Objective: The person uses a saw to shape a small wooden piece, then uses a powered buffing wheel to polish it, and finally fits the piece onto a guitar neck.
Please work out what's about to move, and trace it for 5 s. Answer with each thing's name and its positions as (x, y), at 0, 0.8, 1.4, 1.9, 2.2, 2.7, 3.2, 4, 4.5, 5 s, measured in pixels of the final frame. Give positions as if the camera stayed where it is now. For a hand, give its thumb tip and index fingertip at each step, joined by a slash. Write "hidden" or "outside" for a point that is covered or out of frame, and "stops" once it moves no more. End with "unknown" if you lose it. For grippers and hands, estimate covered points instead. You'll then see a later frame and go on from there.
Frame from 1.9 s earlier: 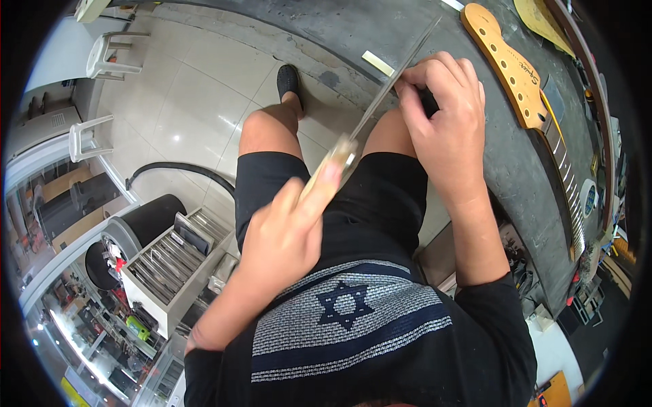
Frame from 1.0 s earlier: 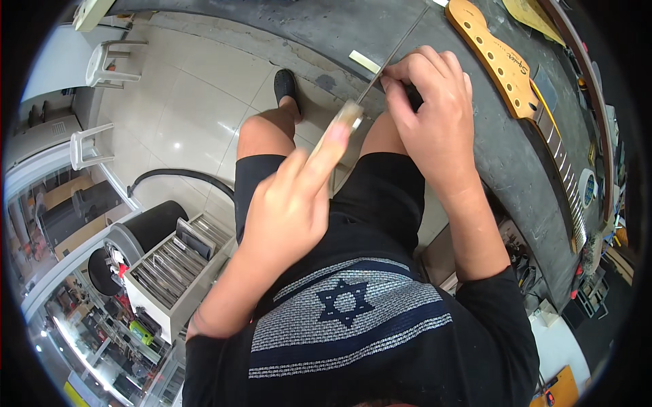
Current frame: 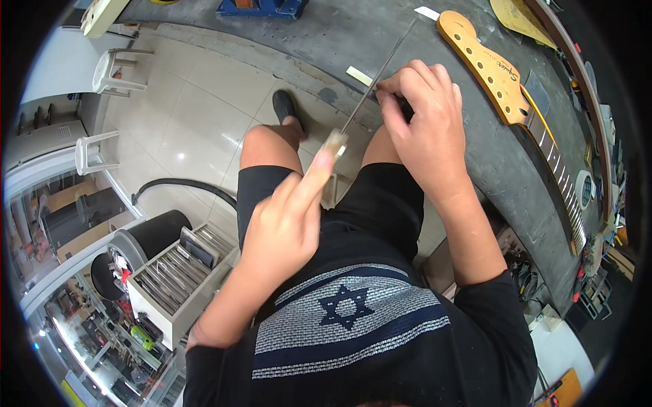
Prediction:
hand saw with wrapped cream handle: (337, 141) (331, 146) (265, 117) (319, 156) (323, 161) (322, 161) (326, 166) (336, 142) (337, 135) (318, 170)
small cream guitar nut blank: (364, 78) (364, 97) (370, 82) (367, 86) (365, 80) (363, 77) (361, 76) (360, 74) (362, 74) (356, 74)
left hand: (313, 196)/(328, 151) (313, 202)/(321, 158) (281, 189)/(228, 141) (294, 219)/(296, 173) (296, 217)/(304, 173) (294, 215)/(302, 172) (298, 226)/(310, 181) (308, 207)/(324, 162) (308, 202)/(326, 155) (298, 224)/(309, 183)
right hand: (388, 94)/(393, 95) (381, 112)/(384, 108) (391, 99)/(398, 97) (387, 101)/(394, 96) (387, 99)/(392, 94) (388, 92)/(388, 85) (385, 89)/(390, 88) (384, 86)/(390, 84) (388, 86)/(392, 84) (378, 87)/(384, 84)

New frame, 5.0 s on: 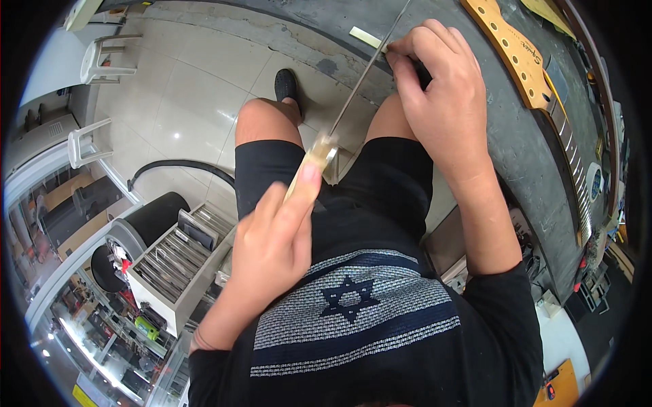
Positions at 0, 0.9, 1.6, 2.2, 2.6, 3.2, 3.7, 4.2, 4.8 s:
hand saw with wrapped cream handle: (326, 148) (342, 124) (332, 140) (352, 109) (339, 129) (340, 127) (348, 107) (327, 112) hidden
small cream guitar nut blank: (371, 40) (377, 40) (376, 39) (379, 39) (377, 39) (379, 39) (376, 37) (367, 55) (462, 108)
left hand: (303, 208)/(317, 163) (309, 198)/(330, 145) (303, 209)/(325, 160) (317, 182)/(340, 136) (309, 199)/(329, 153) (307, 199)/(331, 153) (308, 186)/(335, 136) (311, 181)/(310, 136) (519, 33)/outside
right hand: (397, 55)/(404, 53) (400, 53)/(408, 51) (400, 52)/(410, 51) (402, 52)/(412, 51) (400, 51)/(409, 51) (414, 53)/(428, 60) (400, 53)/(406, 49) (391, 70)/(397, 66) (471, 135)/(474, 126)

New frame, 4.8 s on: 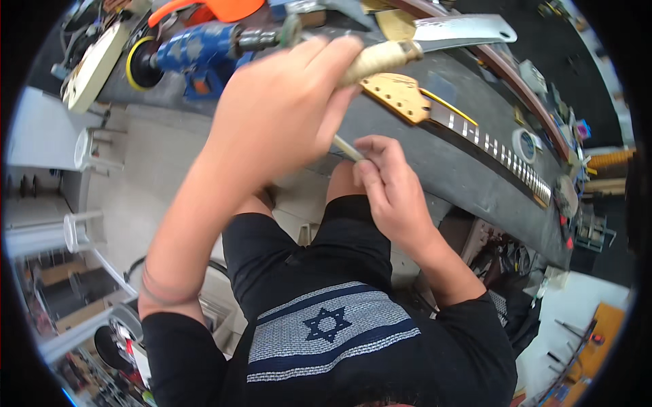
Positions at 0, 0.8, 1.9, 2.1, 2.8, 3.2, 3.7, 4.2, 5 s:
hand saw with wrapped cream handle: (407, 50) (429, 60) stops
small cream guitar nut blank: (349, 151) (450, 207) (328, 214) (283, 221) (219, 233) (218, 229) (217, 221) (126, 146) (108, 106)
left hand: (346, 90)/(354, 52) (426, 178)/(457, 168) (282, 215)/(285, 212) (235, 231)/(237, 224) (103, 338)/(95, 341) (188, 254)/(181, 232) (215, 231)/(227, 221) (127, 150)/(131, 136) (108, 109)/(113, 102)
right hand: (361, 164)/(363, 157) (457, 213)/(475, 209) (332, 216)/(332, 215) (286, 221)/(280, 217) (212, 225)/(211, 220) (186, 233)/(190, 231) (308, 206)/(302, 198) (296, 263)/(298, 260) (237, 187)/(241, 182)

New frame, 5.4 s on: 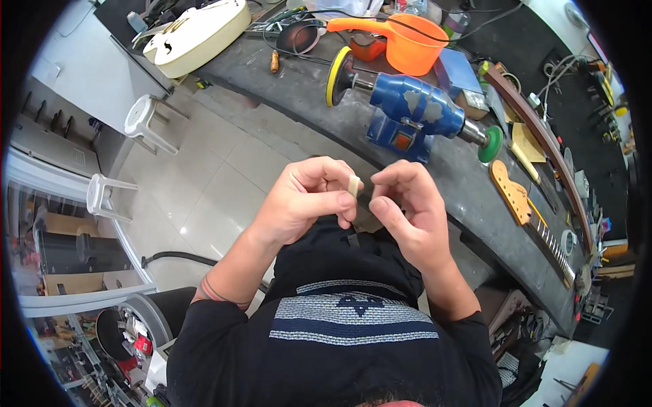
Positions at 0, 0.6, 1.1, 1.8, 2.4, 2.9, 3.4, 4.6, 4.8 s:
small cream guitar nut blank: (354, 187) (380, 187) (368, 155) (323, 87) stops
left hand: (346, 195)/(350, 183) (365, 193)/(371, 184) (354, 158)/(361, 145) (327, 91)/(329, 93) (328, 94)/(332, 93) stops
right hand: (372, 200)/(376, 183) (377, 194)/(381, 186) (362, 172)/(368, 155) (426, 141)/(428, 80) (417, 139)/(426, 78) (416, 139)/(425, 77) (419, 141)/(425, 76) stops

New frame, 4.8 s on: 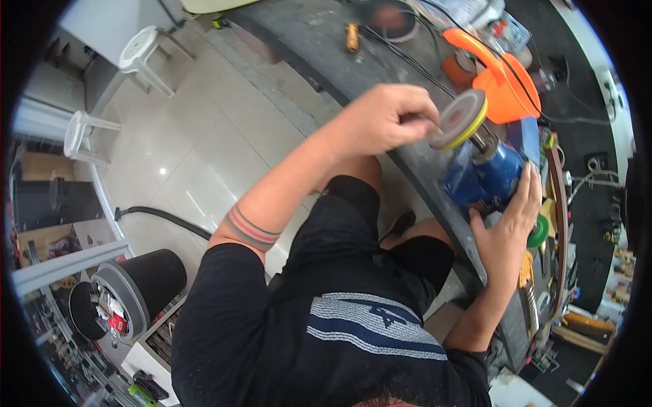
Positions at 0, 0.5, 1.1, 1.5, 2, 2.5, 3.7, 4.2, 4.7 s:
small cream guitar nut blank: (437, 129) (412, 145) (475, 267) (483, 279) (507, 306) (509, 303) (524, 286) (523, 291) (520, 283)
left hand: (425, 128)/(430, 127) (390, 144)/(407, 138) (467, 283)/(463, 268) (475, 292)/(500, 265) (499, 312)/(520, 299) (506, 293)/(515, 290) (510, 292)/(519, 291) (511, 294)/(527, 291) (506, 289)/(526, 282)
right hand: (485, 211)/(528, 163) (483, 215)/(521, 178) (477, 268)/(471, 266) (495, 275)/(488, 275) (514, 305)/(507, 303) (516, 294)/(532, 282) (524, 289)/(522, 285) stops

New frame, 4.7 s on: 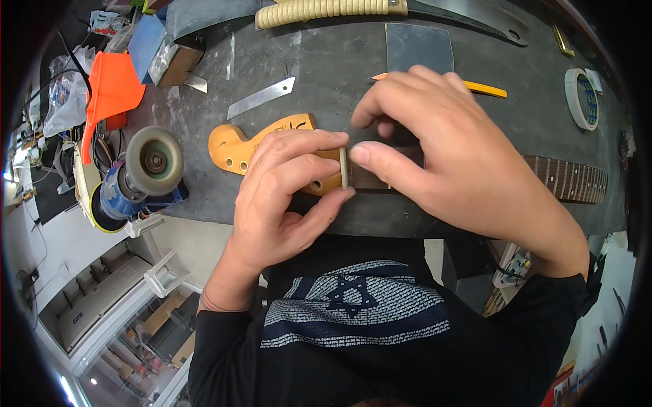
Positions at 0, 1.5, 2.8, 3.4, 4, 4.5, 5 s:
small cream guitar nut blank: (344, 167) (346, 174) (336, 208) (170, 257) (115, 243) (126, 251) (127, 250)
wooden guitar neck: (382, 173) (380, 167) (237, 309) stops
blue bench grinder with buffing wheels: (130, 189) (130, 189) (130, 189) (130, 189) (130, 189) (128, 169) (120, 195)
left hand: (345, 191)/(337, 163) (339, 194)/(347, 174) (342, 218)/(325, 197) (181, 247)/(179, 240) (117, 243)/(114, 239) (125, 251)/(123, 242) (127, 249)/(125, 240)
right hand: (376, 155)/(383, 140) (399, 175)/(398, 133) (398, 170)/(382, 123) (198, 243)/(175, 261) (169, 170)/(115, 154) (150, 119)/(106, 133) (165, 177)/(104, 180)

